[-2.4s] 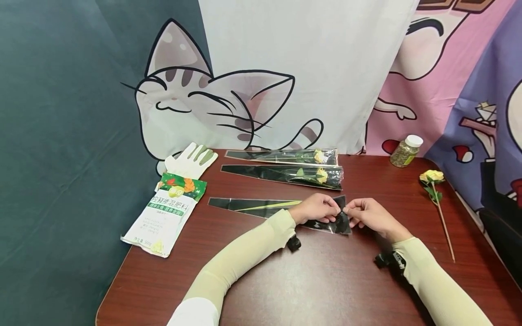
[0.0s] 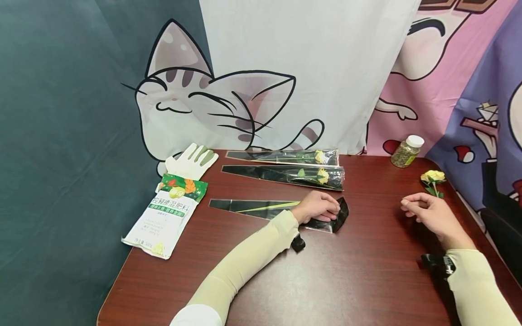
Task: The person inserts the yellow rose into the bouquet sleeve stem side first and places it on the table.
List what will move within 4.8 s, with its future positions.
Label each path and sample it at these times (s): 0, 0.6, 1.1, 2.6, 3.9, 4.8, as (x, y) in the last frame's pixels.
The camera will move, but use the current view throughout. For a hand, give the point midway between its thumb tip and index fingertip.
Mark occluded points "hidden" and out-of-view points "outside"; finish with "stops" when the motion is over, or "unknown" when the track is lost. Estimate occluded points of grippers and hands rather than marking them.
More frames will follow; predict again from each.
yellow rose: (436, 191) (436, 191) (434, 201) (396, 174) (386, 175) (385, 182)
left hand: (341, 210) (341, 210) (340, 210) (343, 210) (345, 202) (344, 196)
right hand: (404, 203) (444, 206) (440, 218) (385, 192) (360, 191) (362, 187)

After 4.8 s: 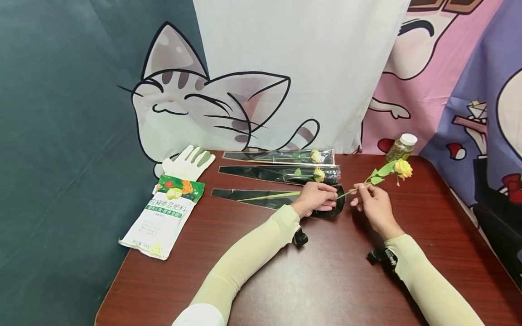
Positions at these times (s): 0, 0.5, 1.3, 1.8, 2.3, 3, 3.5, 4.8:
yellow rose: (377, 178) (371, 182) (363, 183) (360, 186) (353, 186) (350, 188) stops
left hand: (339, 195) (341, 192) (340, 190) (342, 189) (344, 188) (343, 187) stops
right hand: (357, 185) (354, 189) (357, 189) (356, 191) (351, 192) (353, 190) (344, 193) (341, 194)

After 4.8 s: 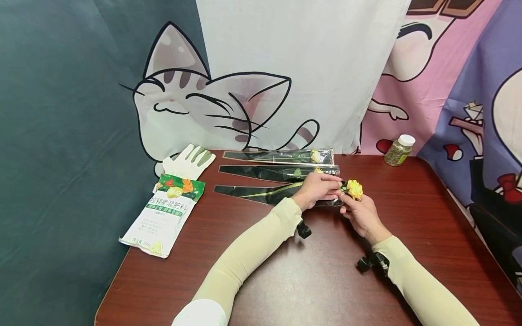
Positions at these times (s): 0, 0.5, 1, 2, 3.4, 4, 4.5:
yellow rose: (347, 189) (344, 190) (344, 192) (333, 203) (314, 200) stops
left hand: (343, 183) (340, 183) (343, 184) (343, 185) (331, 184) (288, 195) (282, 197)
right hand: (341, 193) (351, 189) (349, 192) (337, 197) (344, 190) (338, 191) (342, 193)

